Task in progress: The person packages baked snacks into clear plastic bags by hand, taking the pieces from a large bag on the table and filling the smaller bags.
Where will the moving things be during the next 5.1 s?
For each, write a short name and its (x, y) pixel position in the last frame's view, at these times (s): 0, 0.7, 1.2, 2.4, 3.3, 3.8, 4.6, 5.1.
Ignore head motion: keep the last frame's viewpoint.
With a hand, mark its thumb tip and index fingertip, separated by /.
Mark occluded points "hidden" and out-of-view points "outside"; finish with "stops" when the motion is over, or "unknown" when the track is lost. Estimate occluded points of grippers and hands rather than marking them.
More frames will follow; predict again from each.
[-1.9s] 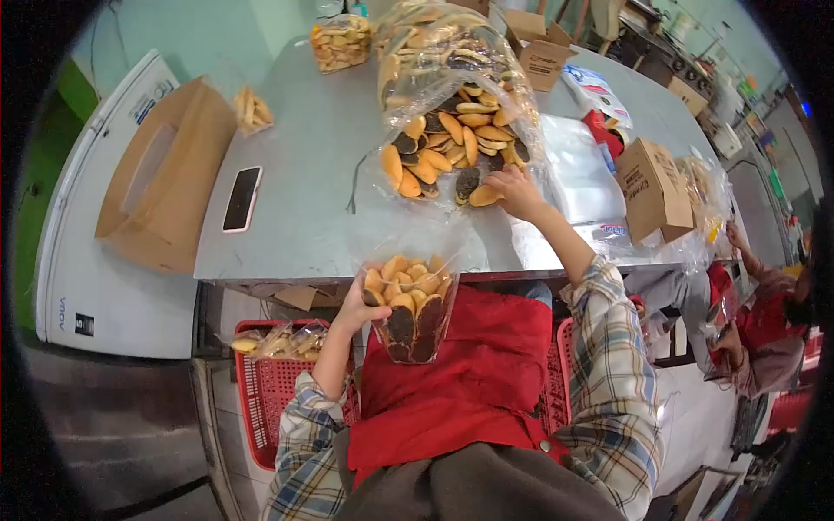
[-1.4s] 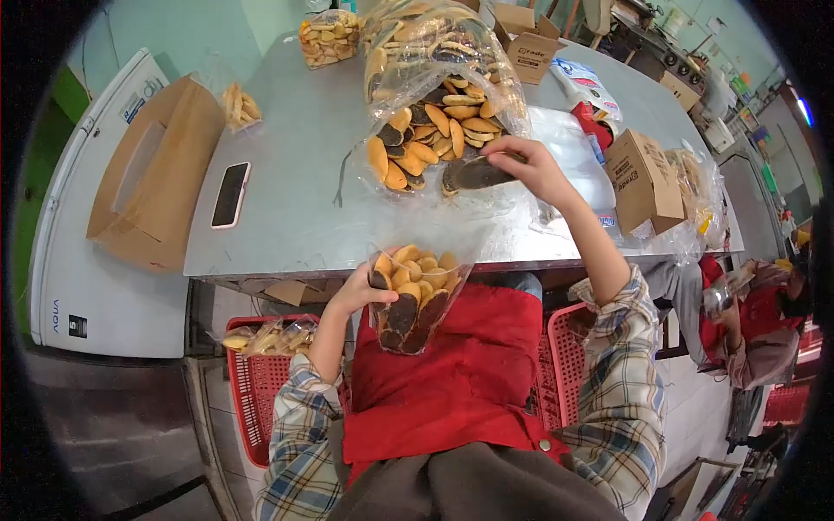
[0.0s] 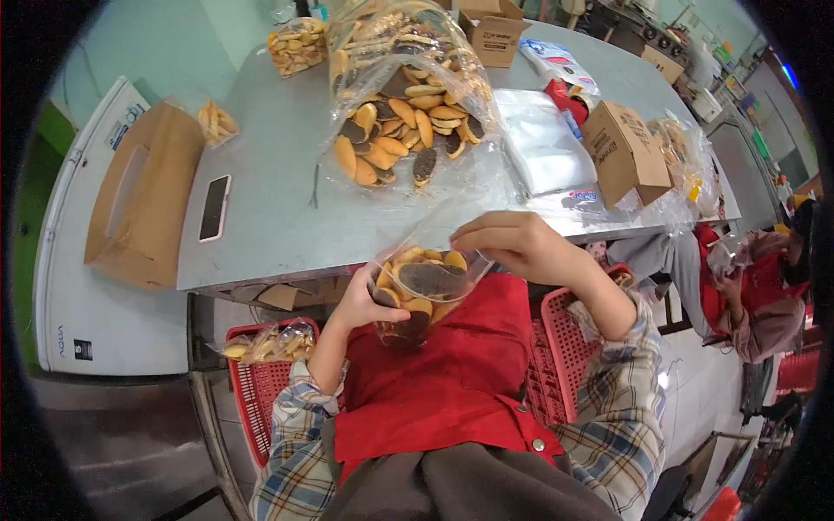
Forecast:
clear plastic bag full of snacks: (420, 289) (361, 301) (373, 289) (372, 306) (357, 295) (350, 307) (346, 314) (346, 322)
oval baked snacks: (430, 279) (361, 287) (382, 261) hidden (358, 265) hidden hidden hidden
left hand: (409, 316)/(402, 250) (329, 296)/(326, 278) (341, 266)/(337, 265) (324, 274)/(323, 270) (293, 280)/(289, 274) (321, 277)/(327, 269) (334, 285)/(335, 280) (344, 292)/(345, 287)
right hand: (485, 259)/(462, 245) (392, 266)/(408, 261) (423, 231)/(415, 208) (354, 274)/(353, 266) (387, 227)/(396, 221) (342, 282)/(344, 256) (353, 285)/(370, 276) (375, 292)/(383, 286)

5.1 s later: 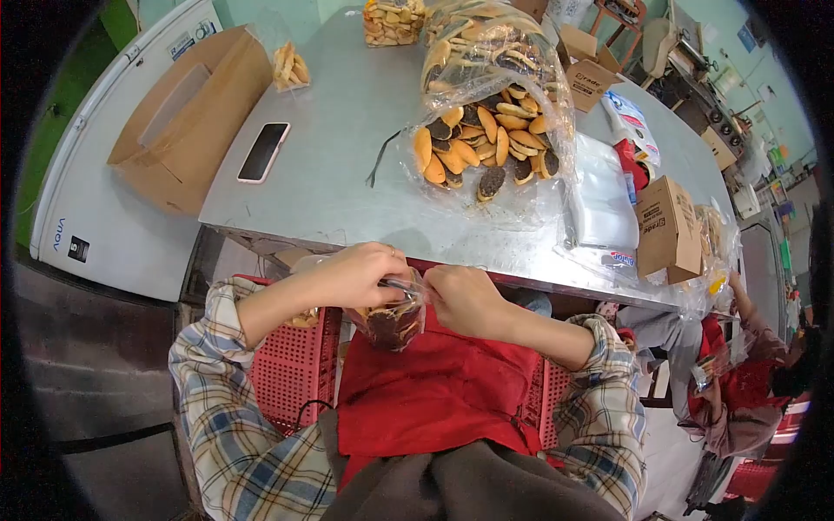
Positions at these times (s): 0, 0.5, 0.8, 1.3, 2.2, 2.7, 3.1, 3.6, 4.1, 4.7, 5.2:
clear plastic bag full of snacks: (390, 317) (385, 315) (381, 316) (382, 326) (372, 317) (419, 310) (520, 361) (527, 355) (520, 355) (522, 364) (526, 375)
left hand: (397, 287)/(399, 282) (390, 284)/(390, 274) (377, 286)/(376, 272) (356, 302)/(352, 288) (361, 292)/(360, 276) (348, 276)/(352, 268) (500, 313)/(528, 289) (502, 309)/(523, 295) (493, 309)/(486, 296) (456, 319)/(451, 310) (507, 352)/(526, 314)
right hand: (428, 296)/(436, 292) (410, 293)/(413, 279) (390, 283)/(405, 277) (376, 306)/(394, 299) (378, 294)/(379, 279) (470, 347)/(491, 341) (535, 317)/(534, 326) (559, 321)/(551, 335) (546, 343)/(548, 348) (541, 357)/(548, 357) (529, 355)/(543, 357)

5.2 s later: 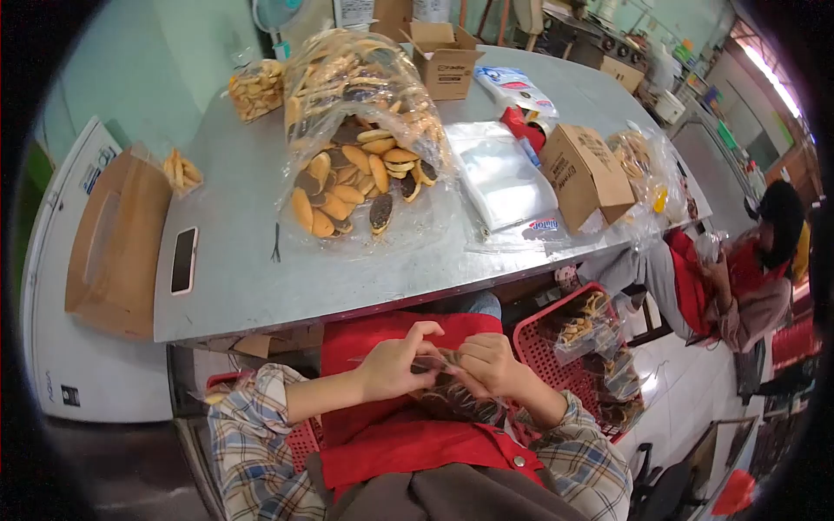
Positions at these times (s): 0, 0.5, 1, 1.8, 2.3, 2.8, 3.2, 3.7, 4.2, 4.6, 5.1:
clear plastic bag full of snacks: (453, 391) (352, 386) (243, 448) (230, 423) stops
clear plastic bag: hidden hidden hidden hidden hidden hidden hidden hidden (501, 176) (527, 173) (320, 376)
left hand: (433, 373)/(435, 331) (332, 387)/(332, 365) (239, 455)/(239, 455) (260, 382)/(245, 373) (294, 391)/(286, 373) (315, 387)/(307, 364) (328, 374)/(326, 352) (332, 368)/(330, 346) (340, 416)/(350, 397) (299, 363)/(288, 339) (241, 372)/(250, 366)
right hand: (451, 370)/(466, 367) (382, 400)/(408, 389) (351, 340)/(338, 319) (410, 285)/(414, 273) (494, 215)/(498, 201) (502, 220)/(486, 210) (493, 221)/(481, 214) (492, 221)/(489, 216) (502, 221)/(494, 213) (533, 133)/(529, 126) (338, 312)/(333, 295)

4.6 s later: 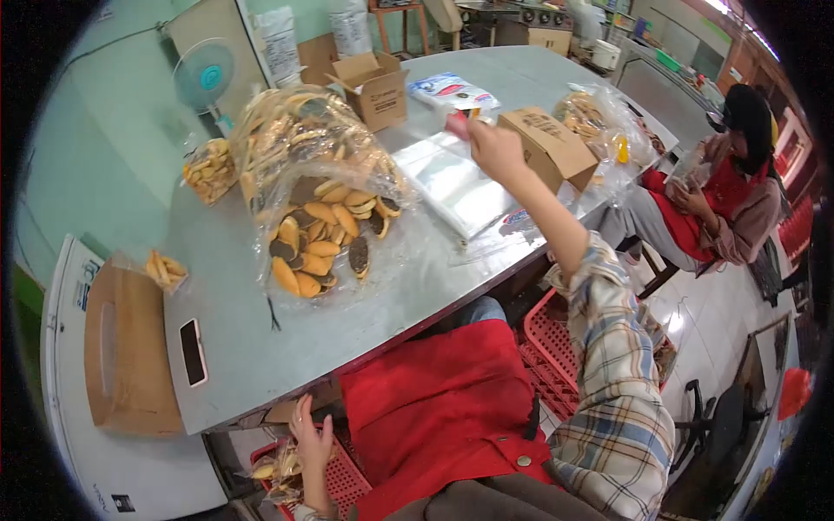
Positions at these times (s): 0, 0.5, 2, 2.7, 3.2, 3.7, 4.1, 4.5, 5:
clear plastic bag: (480, 176) (345, 426) (336, 404) (311, 400) (313, 409) (298, 397) (334, 311) (390, 352) (419, 385)
left hand: (326, 419)/(309, 399) (274, 441)/(282, 433) (328, 406)/(321, 394) (327, 410)/(325, 399) (320, 399)/(315, 397) (284, 413)/(268, 393) (336, 380)/(321, 368) (335, 358)/(299, 340) (355, 381)/(356, 380)
right hand: (473, 135)/(467, 130) (340, 366)/(330, 351) (341, 404)/(339, 398) (340, 415)/(323, 394) (332, 398)/(321, 387) (318, 370)/(321, 383) (322, 264)/(303, 237) (353, 312)/(332, 313) (373, 379)/(380, 369)

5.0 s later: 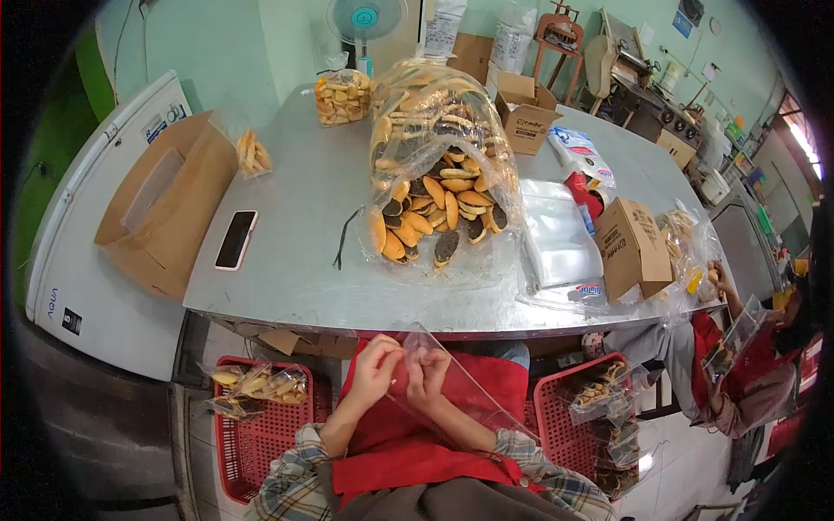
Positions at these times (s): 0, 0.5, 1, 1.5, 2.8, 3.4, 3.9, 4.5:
clear plastic bag: (450, 384) (436, 344) (448, 368) (442, 372) (367, 328) (373, 368) (296, 331) (283, 339)
oval baked snack: (446, 246) (446, 246) (446, 246) (446, 246) (446, 246) (446, 246) (446, 246) (410, 259)
left hand: (395, 351)/(397, 351) (422, 346)/(379, 310) (403, 328)/(392, 310) (393, 329)/(384, 313) (293, 309)/(305, 296) (301, 331)/(318, 307) (232, 344)/(238, 327) (229, 359)/(237, 344)
right hand: (412, 358)/(424, 353) (375, 303)/(378, 281) (403, 310)/(437, 296) (392, 319)/(416, 298) (507, 328)/(506, 319) (313, 331)/(309, 308) (390, 308)/(390, 302) (423, 271)/(414, 256)

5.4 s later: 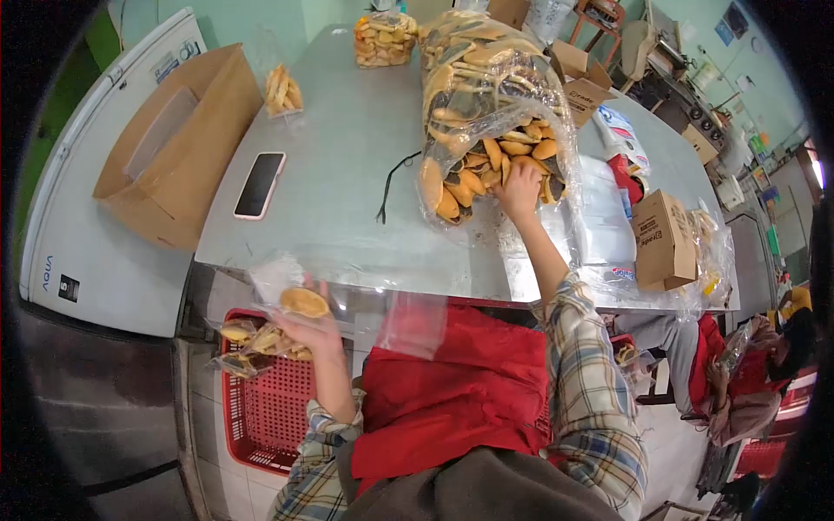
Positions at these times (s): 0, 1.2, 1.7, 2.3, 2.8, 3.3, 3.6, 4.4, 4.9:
clear plastic bag: (352, 306) (391, 317) (343, 305) (334, 312) (370, 340) (327, 315) (353, 317) (328, 318) (323, 314)
oval baked snack: (304, 302) (333, 304) (293, 316) (294, 318) (299, 310) (277, 318) (299, 311) (280, 322) (277, 325)
oval baked snack: (507, 175) (330, 275) (293, 293) (294, 296) (320, 288) (277, 295) (302, 289) (281, 300) (278, 304)
oval baked snack: hidden (487, 220) (494, 217) (373, 312) (296, 306) hidden hidden hidden hidden
oval baked snack: hidden hidden hidden hidden hidden hidden (542, 197) (518, 227) (499, 231)
left hand: (269, 310)/(278, 284) (302, 301)/(319, 276) (262, 317)/(271, 293) (260, 324)/(269, 299) (280, 313)/(298, 281) (250, 319)/(258, 297) (270, 310)/(281, 287) (250, 323)/(257, 306) (248, 330)/(253, 312)
right hand: (504, 178)/(517, 164) (345, 302)/(325, 279) (506, 212)/(497, 195) (398, 316)/(375, 294) (314, 329)/(301, 305) (520, 192)/(530, 182) (538, 203)/(552, 189) (518, 234)/(522, 211) (512, 243)/(506, 227)

